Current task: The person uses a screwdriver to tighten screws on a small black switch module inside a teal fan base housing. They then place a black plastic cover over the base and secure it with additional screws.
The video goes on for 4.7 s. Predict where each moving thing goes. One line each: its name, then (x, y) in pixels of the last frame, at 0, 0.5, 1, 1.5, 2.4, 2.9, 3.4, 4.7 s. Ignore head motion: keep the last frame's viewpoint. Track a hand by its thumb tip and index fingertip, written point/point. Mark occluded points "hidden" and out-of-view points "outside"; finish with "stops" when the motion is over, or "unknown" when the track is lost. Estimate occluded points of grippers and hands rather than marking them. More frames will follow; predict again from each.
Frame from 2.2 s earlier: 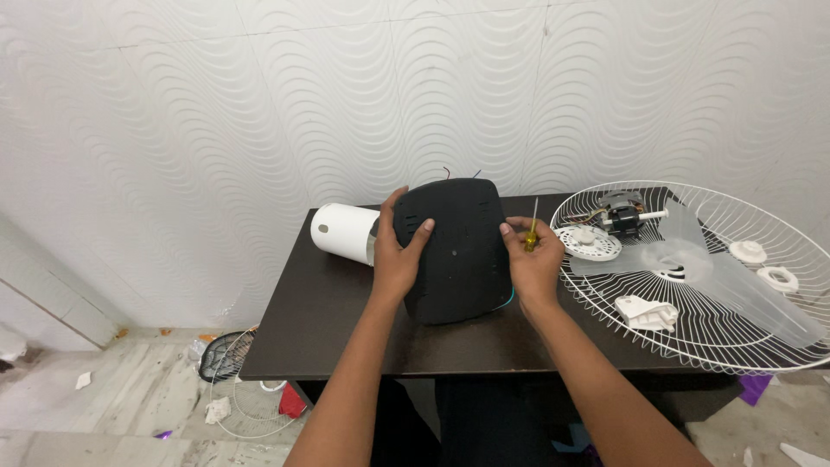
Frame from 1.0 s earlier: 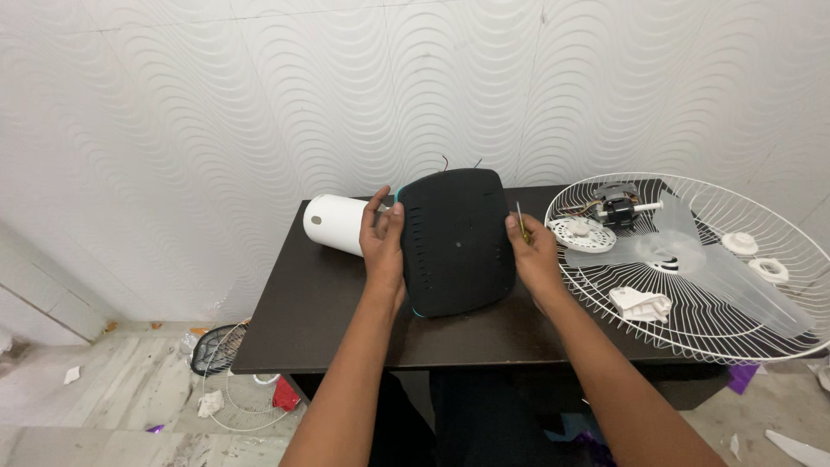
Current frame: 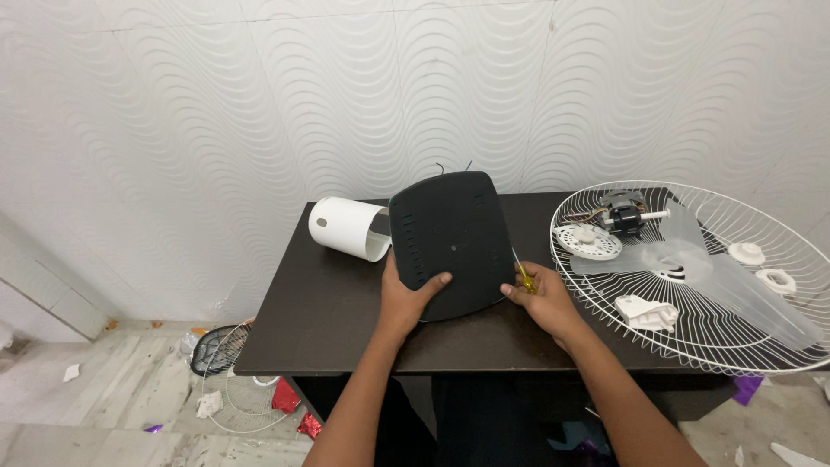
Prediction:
teal fan base with black cover: (451, 246) (464, 243) (455, 244) (451, 242) (469, 256) (471, 249) (468, 246) (460, 234)
yellow-handled screwdriver: (524, 275) (532, 269) (528, 276) (527, 277) (549, 221) (553, 234) (548, 231) (587, 262)
left hand: (444, 273)/(411, 240) (421, 259)/(419, 249) (427, 262)/(420, 250) (427, 262)/(411, 241) (453, 295)/(432, 248) (440, 269)/(431, 232) (440, 250)/(432, 223) (438, 283)/(413, 244)
right hand: (501, 287)/(504, 273) (513, 281)/(516, 250) (503, 291)/(510, 258) (500, 288)/(508, 272) (506, 246)/(507, 210) (509, 261)/(513, 226) (506, 244)/(515, 210) (561, 254)/(558, 249)

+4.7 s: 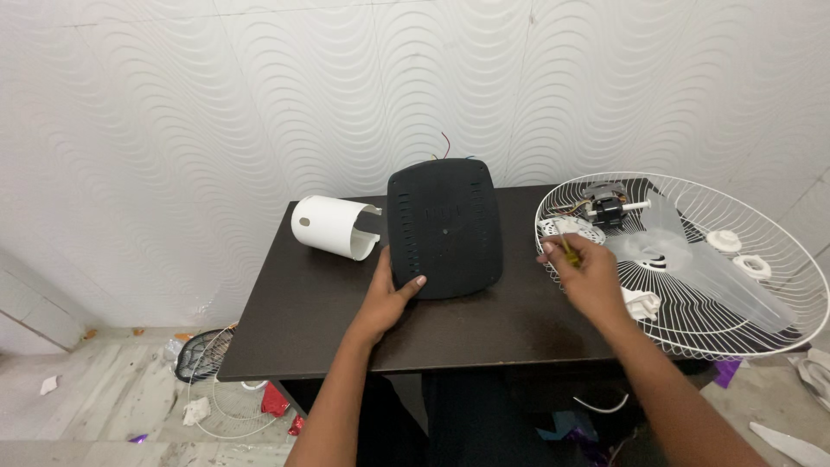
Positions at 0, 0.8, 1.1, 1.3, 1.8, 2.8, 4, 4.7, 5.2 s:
teal fan base with black cover: (445, 230) (449, 224) (450, 225) (450, 226) (453, 226) (457, 223) stops
yellow-handled screwdriver: (571, 254) (583, 267) (581, 268) (580, 265) (523, 275) (468, 290) (467, 291) (458, 291) (460, 291)
left hand: (424, 279)/(398, 240) (428, 277)/(410, 263) (428, 278)/(411, 265) (427, 278)/(410, 264) (434, 282)/(414, 276) (420, 268)/(422, 276) (426, 276)/(421, 273) (429, 278)/(425, 277) (429, 281)/(423, 282)
right hand: (545, 247)/(542, 242) (575, 280)/(581, 275) (576, 275)/(582, 272) (577, 271)/(582, 270) (509, 275)/(509, 266) (439, 296)/(438, 286) (441, 295)/(442, 288) (437, 292)/(440, 286) (434, 297)/(443, 287)

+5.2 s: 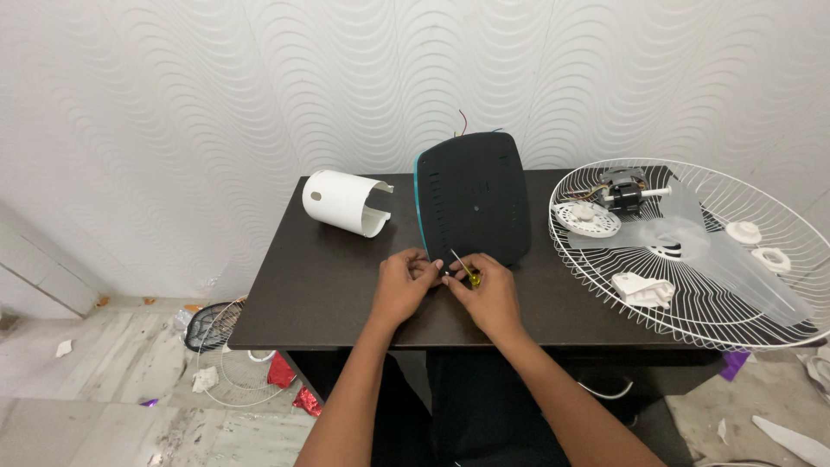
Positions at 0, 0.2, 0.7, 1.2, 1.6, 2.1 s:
yellow-handled screwdriver: (471, 274) (471, 272) (481, 270) (488, 277) (491, 268) (478, 273)
left hand: (439, 264)/(433, 264) (438, 261)/(431, 261) (439, 251)/(431, 250) stops
right hand: (445, 279)/(453, 269) (447, 279)/(457, 266) (480, 276)/(481, 257) (473, 271)/(480, 271) (480, 270)/(476, 259) (479, 278)/(474, 270)

